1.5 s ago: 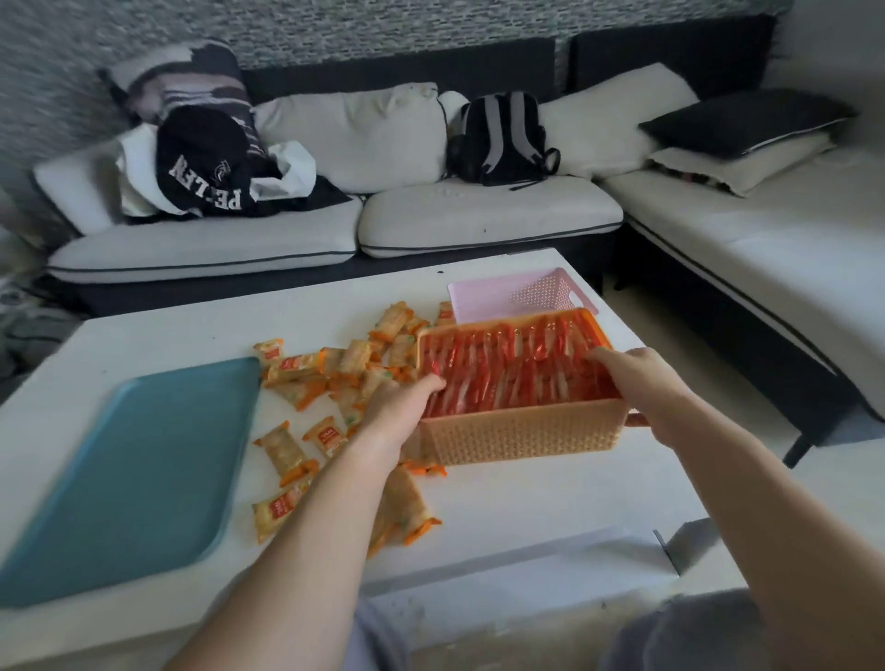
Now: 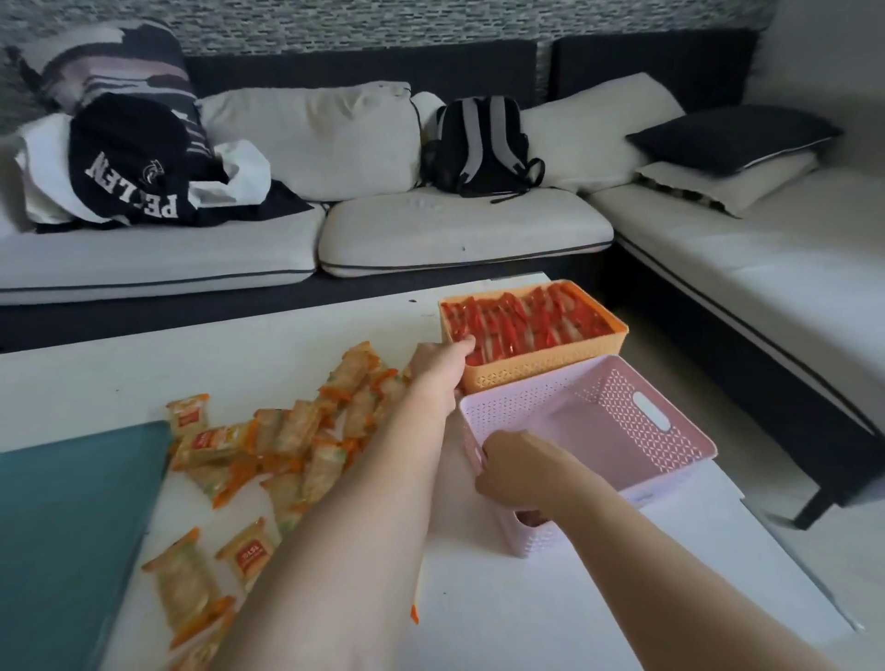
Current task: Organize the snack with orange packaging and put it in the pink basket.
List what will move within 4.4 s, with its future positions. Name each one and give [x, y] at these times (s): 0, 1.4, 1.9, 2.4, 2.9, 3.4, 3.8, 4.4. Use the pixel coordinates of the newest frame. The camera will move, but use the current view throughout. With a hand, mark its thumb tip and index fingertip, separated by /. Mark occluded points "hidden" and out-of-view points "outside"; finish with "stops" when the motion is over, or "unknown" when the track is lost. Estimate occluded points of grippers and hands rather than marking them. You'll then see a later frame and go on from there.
orange basket of red snacks: [531, 333] [510, 353] stops
pink perforated basket: [586, 443] [518, 501] stops
bunch of orange snack packets: hidden [168, 570] [130, 572] [199, 650] [307, 423] [476, 511] [476, 511] [453, 455]
bunch of orange snack packets: hidden [286, 484] [255, 506] [263, 505] [442, 374] [541, 476] [532, 515] [536, 519]
left hand: [475, 341]/[470, 353] [173, 591]/[202, 515] [175, 588]/[131, 583] outside/[190, 623] [392, 419]/[369, 413] [440, 482]/[442, 430] [424, 540]/[442, 458] [469, 452]/[436, 431]
right hand: [493, 471]/[496, 469] [288, 479]/[301, 440] [255, 551]/[271, 521] [286, 516]/[276, 489] [415, 405]/[451, 374] [543, 418]/[524, 406] [515, 489]/[525, 454] [484, 410]/[481, 461]

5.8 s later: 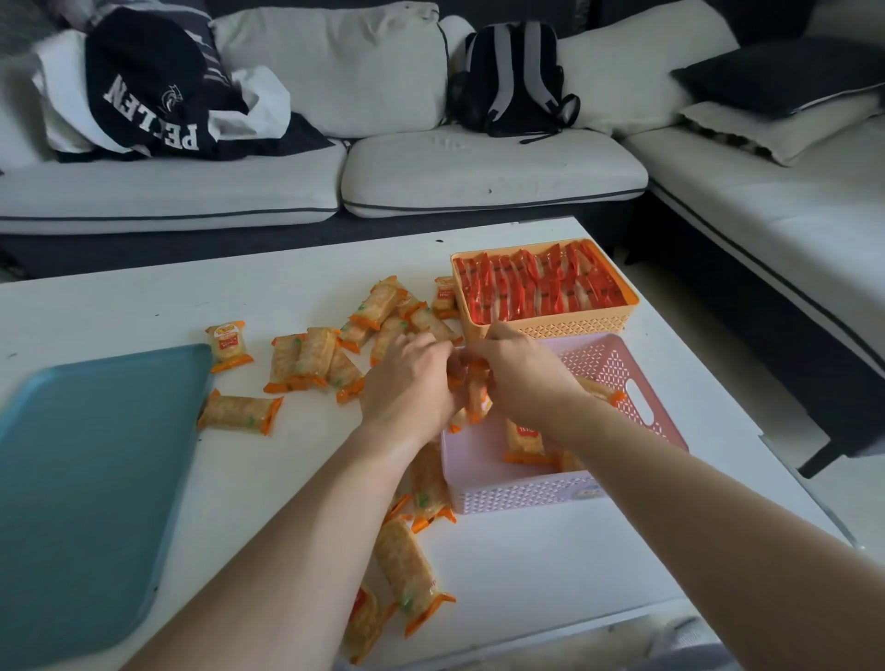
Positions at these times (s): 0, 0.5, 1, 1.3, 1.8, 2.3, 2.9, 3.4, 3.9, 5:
bunch of orange snack packets: [470, 387] [476, 391] [481, 393] [481, 399] [492, 398] [499, 397] [495, 397] [508, 399] [490, 397] [455, 417]
bunch of orange snack packets: [556, 436] [552, 440] [579, 436] [579, 436] [579, 421] [567, 421] [571, 436] [566, 429] [551, 412] [524, 407]
left hand: [458, 373]/[454, 362] [469, 385]/[483, 355] [475, 373]/[480, 363] [471, 368]/[481, 359] [491, 377]/[488, 361] [494, 378]/[484, 357] [492, 383]/[491, 342] [491, 379]/[513, 353] [474, 393]/[477, 337] [464, 410]/[460, 390]
right hand: [492, 377]/[460, 362] [524, 412]/[503, 393] [524, 371]/[494, 356] [517, 376]/[493, 363] [562, 379]/[557, 367] [587, 402]/[578, 393] [511, 354]/[514, 370] [552, 418]/[561, 400] [546, 403]/[538, 363] [572, 414]/[558, 389]

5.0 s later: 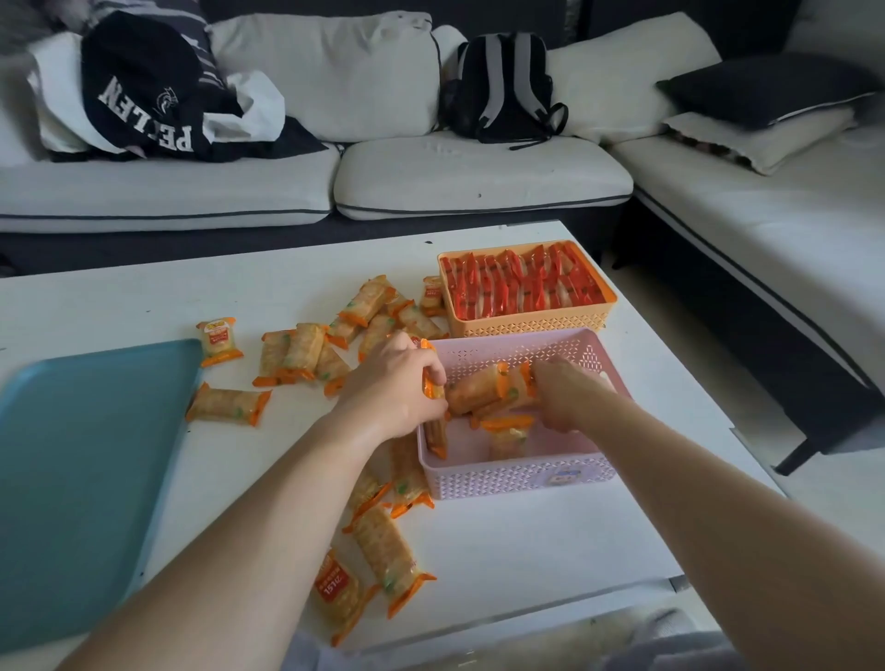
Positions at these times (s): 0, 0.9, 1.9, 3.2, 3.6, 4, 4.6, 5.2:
bunch of orange snack packets: [436, 404] [459, 389] [457, 388] [449, 391] [455, 394] [441, 395] stops
bunch of orange snack packets: [505, 398] [483, 403] [488, 404] [477, 373] [487, 373] stops
bunch of orange snack packets: [375, 542] [375, 542] [375, 542] [375, 542] [375, 542] [375, 542] [311, 494] [296, 470]
left hand: [446, 400]/[442, 381] [466, 399]/[476, 338] [449, 412]/[464, 327] [439, 414]/[463, 335] [430, 418]/[479, 331] [311, 451]/[316, 446] [292, 522]/[275, 497] [303, 451]/[303, 463]
right hand: [552, 407]/[539, 383] [491, 374]/[489, 347] [507, 455]/[499, 424] [475, 435]/[476, 421] [492, 436]/[502, 430] [352, 452]/[361, 462] [354, 529]/[368, 480] [278, 477]/[323, 458]

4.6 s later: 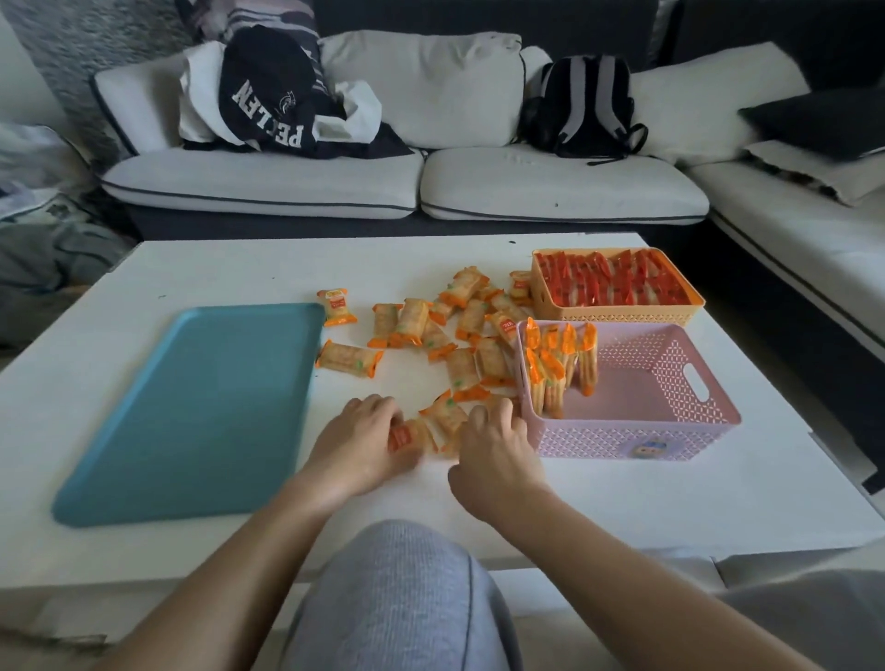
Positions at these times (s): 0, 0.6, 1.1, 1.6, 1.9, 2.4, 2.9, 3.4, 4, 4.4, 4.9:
bunch of orange snack packets: [431, 432] [417, 413] [403, 389] [395, 389] [394, 401] [577, 265] [630, 386] [602, 392] [602, 384] [601, 385] [584, 386]
left hand: [414, 453]/[400, 432] [423, 397]/[416, 411] [402, 357]/[391, 372] [365, 414]/[367, 384] [369, 433]/[367, 406] [575, 302]/[539, 266] [666, 330]/[638, 310] [592, 348]/[606, 328] [602, 358]/[604, 336] [584, 338]/[597, 344] [559, 344]/[576, 357]
right hand: [468, 463]/[478, 428] [411, 411]/[436, 407] [412, 388]/[424, 387] [435, 372]/[445, 364] [425, 398]/[428, 389] [577, 294]/[588, 257] [667, 311]/[671, 318] [627, 389]/[636, 380] [632, 318]/[629, 349] [644, 337]/[636, 349] [610, 411]/[597, 410]

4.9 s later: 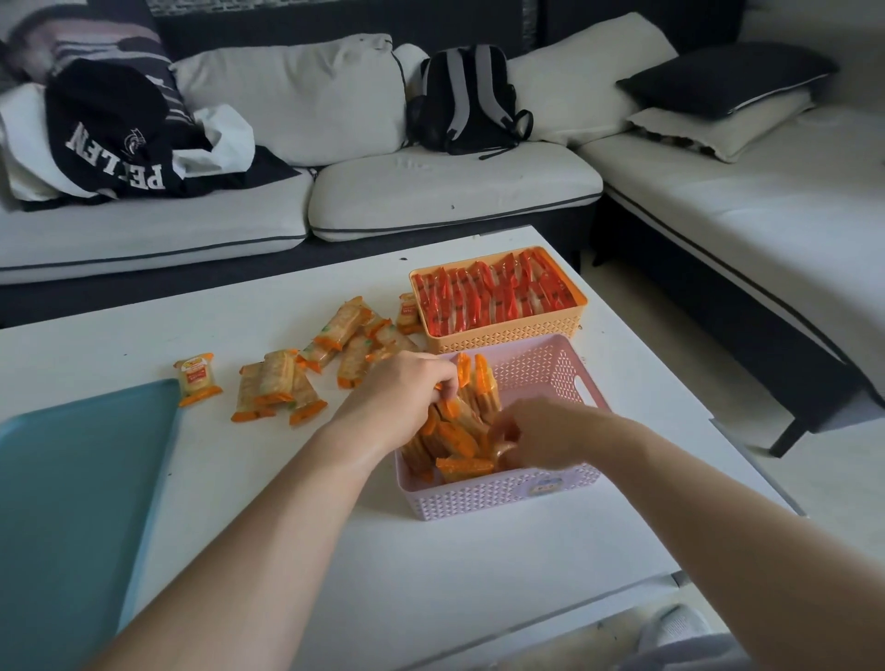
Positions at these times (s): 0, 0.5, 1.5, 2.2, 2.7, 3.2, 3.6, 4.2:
bunch of orange snack packets: [467, 429] [463, 434] [466, 427] [481, 431] [481, 426] [497, 430] [494, 428] [487, 427]
left hand: [429, 388]/[445, 403] [439, 394]/[457, 405] [474, 404]/[480, 382] [474, 417]/[468, 412] [472, 419]/[501, 367] [495, 403]/[504, 388] [492, 406]/[500, 389] [487, 433]/[498, 367]
right hand: [498, 453]/[488, 451] [452, 446]/[491, 451] [478, 410]/[490, 428] [529, 450]/[515, 454] [510, 424]/[524, 414] [538, 404]/[536, 396] [503, 399]/[525, 378] [506, 378]/[487, 371]

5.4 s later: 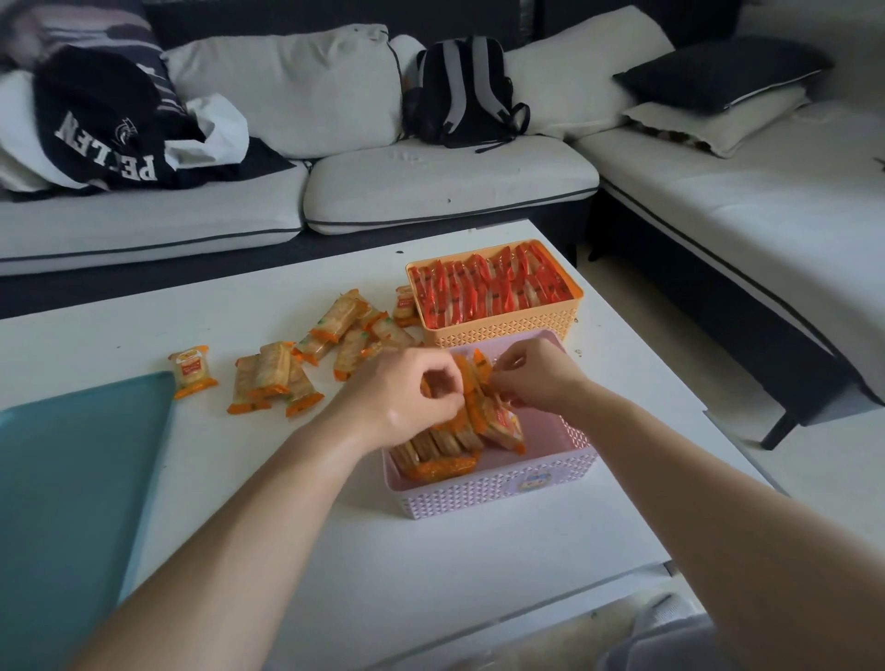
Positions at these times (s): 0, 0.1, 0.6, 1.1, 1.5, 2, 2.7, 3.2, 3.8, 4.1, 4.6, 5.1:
bunch of orange snack packets: [473, 419] [474, 417] [467, 421] [476, 411] [483, 408] [475, 389] stops
bunch of orange snack packets: [271, 378] [271, 378] [271, 378] [271, 378] [271, 378] [271, 378] [259, 382] [257, 399] [243, 420] [240, 435] [233, 440] [233, 449]
bunch of orange snack packets: [365, 351] [365, 351] [365, 351] [365, 351] [365, 351] [365, 351] [328, 368] [326, 383] [318, 402] [330, 412] [329, 422] [313, 407]
left hand: [463, 394]/[461, 394] [471, 435]/[466, 436] [439, 413]/[448, 418] [458, 329]/[471, 327] [485, 400]/[469, 356] [285, 391]/[309, 377] [252, 388]/[253, 380] [220, 361]/[224, 364] [234, 365]/[212, 360] [239, 405]/[204, 387] [248, 443]/[205, 411] [240, 435]/[218, 445]
right hand: [504, 383]/[501, 394] [509, 380]/[501, 392] [542, 340]/[522, 346] [532, 354]/[527, 338] [527, 360]/[524, 368] [332, 411]/[314, 386] [331, 361]/[379, 318] [307, 367]/[351, 331] [271, 363]/[313, 362] [274, 362]/[290, 359] [319, 447]/[323, 407] [288, 415]/[315, 405]

